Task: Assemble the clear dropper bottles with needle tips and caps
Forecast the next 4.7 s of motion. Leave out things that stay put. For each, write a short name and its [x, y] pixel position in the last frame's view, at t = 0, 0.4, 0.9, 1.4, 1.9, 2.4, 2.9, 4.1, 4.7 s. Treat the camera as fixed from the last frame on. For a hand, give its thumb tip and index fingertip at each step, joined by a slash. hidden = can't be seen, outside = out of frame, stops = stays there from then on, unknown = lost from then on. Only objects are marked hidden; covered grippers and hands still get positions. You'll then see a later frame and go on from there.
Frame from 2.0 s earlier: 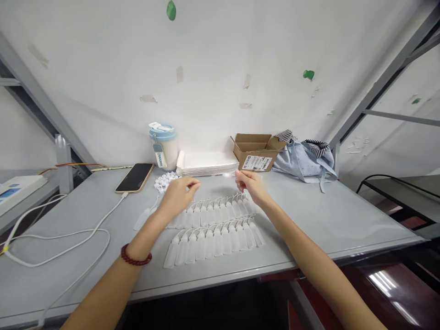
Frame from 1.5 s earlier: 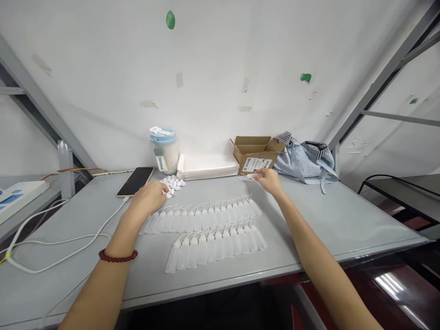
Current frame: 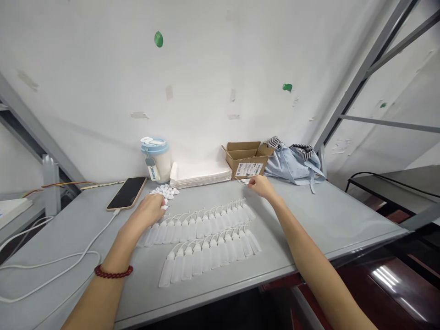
clear dropper bottle with needle tip: [249, 212] [249, 211] [252, 212] [230, 192] [214, 199] stops
small white cap: hidden [188, 202] [191, 200] [203, 201] [204, 195] [208, 200] [209, 203] stops
left hand: [160, 210]/[164, 210] [188, 205]/[186, 206] [193, 203]/[194, 198] [207, 205]/[206, 200] [207, 195]/[206, 191] [213, 201]/[213, 199] [212, 202]/[211, 208] [218, 205]/[216, 210] [219, 208]/[216, 214]
right hand: [249, 186]/[248, 189] [245, 207]/[253, 208] [248, 212]/[253, 210] [229, 190]/[230, 188] [215, 201]/[208, 201] [215, 201]/[208, 201] [214, 198]/[212, 199] [213, 195]/[216, 199] [212, 200]/[213, 202]

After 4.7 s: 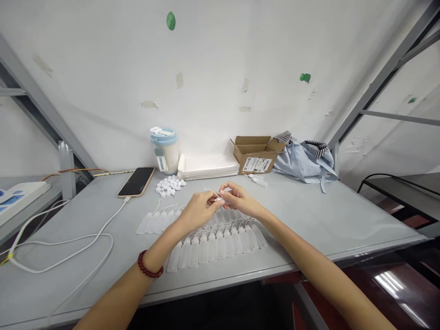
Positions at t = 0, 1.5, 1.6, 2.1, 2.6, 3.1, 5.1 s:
clear dropper bottle with needle tip: [224, 193] [224, 192] [224, 191] [245, 174] [254, 177] [259, 180] [259, 179]
small white cap: [218, 196] [215, 194] [215, 192] [238, 172] [248, 176] [252, 177] [252, 176]
left hand: [227, 200]/[224, 206] [217, 196]/[213, 208] [218, 195]/[215, 207] [172, 184]/[175, 185] [168, 193]/[178, 190] [166, 196]/[176, 191] unknown
right hand: [220, 191]/[221, 193] [224, 190]/[225, 190] [225, 189]/[226, 190] [241, 172]/[247, 174] [249, 177]/[255, 175] [259, 187]/[263, 181] [248, 204]/[258, 207]

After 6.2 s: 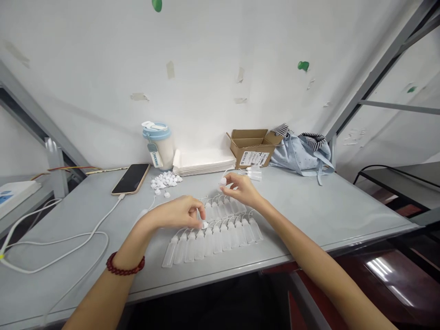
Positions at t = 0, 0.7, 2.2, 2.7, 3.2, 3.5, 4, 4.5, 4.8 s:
clear dropper bottle with needle tip: [224, 184] [224, 185] [220, 190] [220, 190] [221, 190] [223, 195] [222, 195] [222, 197] [225, 197]
small white cap: [204, 225] [204, 225] [212, 184] [214, 182] [214, 185] [215, 191] [213, 193] [215, 196] [217, 197]
left hand: [202, 225]/[204, 224] [200, 224]/[209, 227] [210, 186]/[214, 181] [215, 185]/[214, 177] [215, 187]/[213, 184] [215, 192]/[217, 189] [215, 194]/[216, 196] [220, 195]/[216, 205] [222, 197]/[220, 201]
right hand: [222, 188]/[224, 186] [221, 188]/[224, 187] [219, 190]/[216, 195] [219, 188]/[215, 194] [220, 187]/[219, 197] [219, 188]/[216, 201] [217, 190]/[220, 202] [217, 192]/[222, 206] [217, 189]/[223, 204]

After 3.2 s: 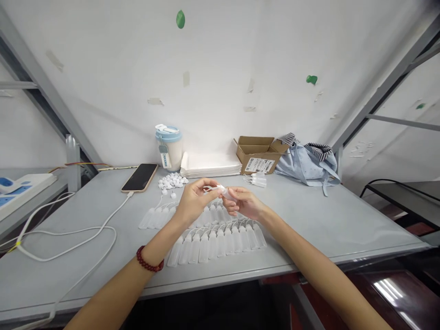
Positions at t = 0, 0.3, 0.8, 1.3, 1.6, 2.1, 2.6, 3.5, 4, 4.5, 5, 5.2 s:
small white cap: [221, 189] [222, 195] [220, 196] [222, 199] [224, 201] [220, 192] [218, 192] [219, 195] stops
left hand: [223, 190]/[221, 187] [223, 195]/[225, 193] [222, 197]/[223, 199] [227, 199]/[223, 208] [229, 200]/[226, 205] [225, 191]/[221, 195] [223, 194]/[221, 195] [223, 197]/[217, 208] [223, 191]/[218, 207] [224, 197]/[210, 208] [221, 196]/[215, 209] [220, 196]/[218, 203]
right hand: [228, 191]/[226, 201] [227, 192]/[223, 205] [225, 193]/[227, 206] [224, 195]/[228, 209] [225, 193]/[230, 208] [228, 184]/[227, 192] [228, 186]/[225, 192] [229, 187]/[225, 191] [228, 191]/[223, 188] [228, 185]/[236, 196] [231, 185]/[231, 191] [231, 181]/[237, 192]

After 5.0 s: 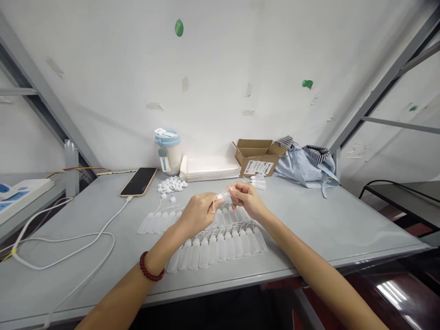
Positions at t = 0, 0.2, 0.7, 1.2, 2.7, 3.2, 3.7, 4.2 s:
clear dropper bottle with needle tip: [225, 196] [227, 195] [259, 175] [259, 179] stops
clear dropper bottle with needle tip: hidden hidden [244, 212] [244, 212] [248, 211] [241, 191] [234, 192] [230, 196]
small white cap: [219, 197] [222, 197] [252, 174] hidden hidden hidden hidden hidden
small white cap: hidden hidden hidden hidden hidden [192, 188] [207, 195] [215, 196]
left hand: [220, 199]/[214, 212] [219, 200]/[218, 206] [182, 182]/[184, 183] unknown
right hand: [230, 188]/[231, 194] [230, 184]/[236, 195] [259, 173]/[258, 172] [268, 171]/[267, 168] [245, 206]/[254, 210] [240, 186]/[245, 191] [231, 191]/[235, 194] [226, 198]/[221, 194]

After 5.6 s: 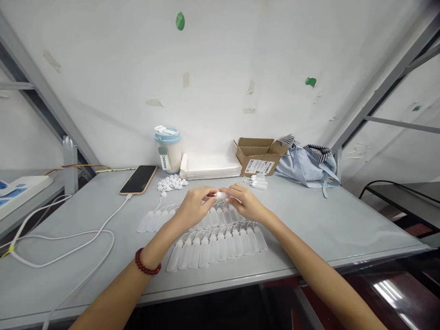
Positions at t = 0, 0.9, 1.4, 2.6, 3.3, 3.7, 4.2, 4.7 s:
clear dropper bottle with needle tip: [224, 195] [225, 195] [228, 197] [227, 191] [228, 193] [262, 167] [260, 175] [260, 175]
small white cap: [218, 194] [220, 193] [223, 196] [219, 194] [221, 193] [255, 165] hidden hidden
left hand: [219, 197]/[222, 196] [222, 194]/[223, 192] [223, 197]/[226, 196] [223, 193]/[220, 204] [220, 198]/[222, 198] [193, 179]/[194, 172] [152, 175]/[148, 175] [152, 175]/[146, 174]
right hand: [226, 198]/[215, 192] [224, 197]/[215, 194] [227, 193]/[232, 205] [229, 193]/[223, 189] [231, 188]/[228, 191] [266, 166]/[263, 163] [261, 173]/[258, 169] [261, 172]/[259, 168]

